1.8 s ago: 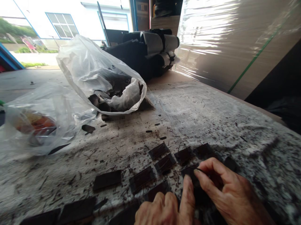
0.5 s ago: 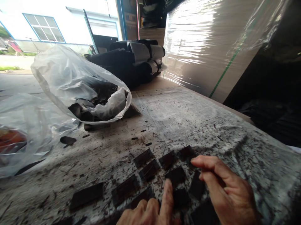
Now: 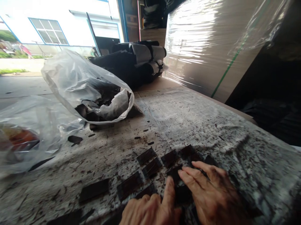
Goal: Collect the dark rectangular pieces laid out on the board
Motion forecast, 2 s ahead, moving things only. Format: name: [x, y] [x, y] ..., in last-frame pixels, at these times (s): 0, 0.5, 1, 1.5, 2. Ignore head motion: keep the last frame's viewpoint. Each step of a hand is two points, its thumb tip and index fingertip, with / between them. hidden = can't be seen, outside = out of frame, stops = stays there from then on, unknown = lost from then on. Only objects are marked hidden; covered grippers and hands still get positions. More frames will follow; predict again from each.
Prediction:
left hand: [174, 200]/[173, 170] [150, 213]/[158, 197] outside outside outside
right hand: [198, 180]/[179, 173] [195, 195]/[171, 178] outside outside [149, 219]/[145, 199]

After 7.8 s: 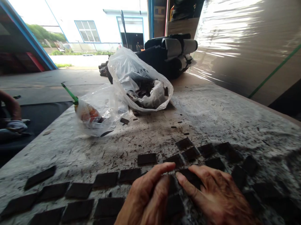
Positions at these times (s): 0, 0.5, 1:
right hand: [198, 193]/[180, 177] [181, 205]/[173, 190] [186, 195]/[186, 204]

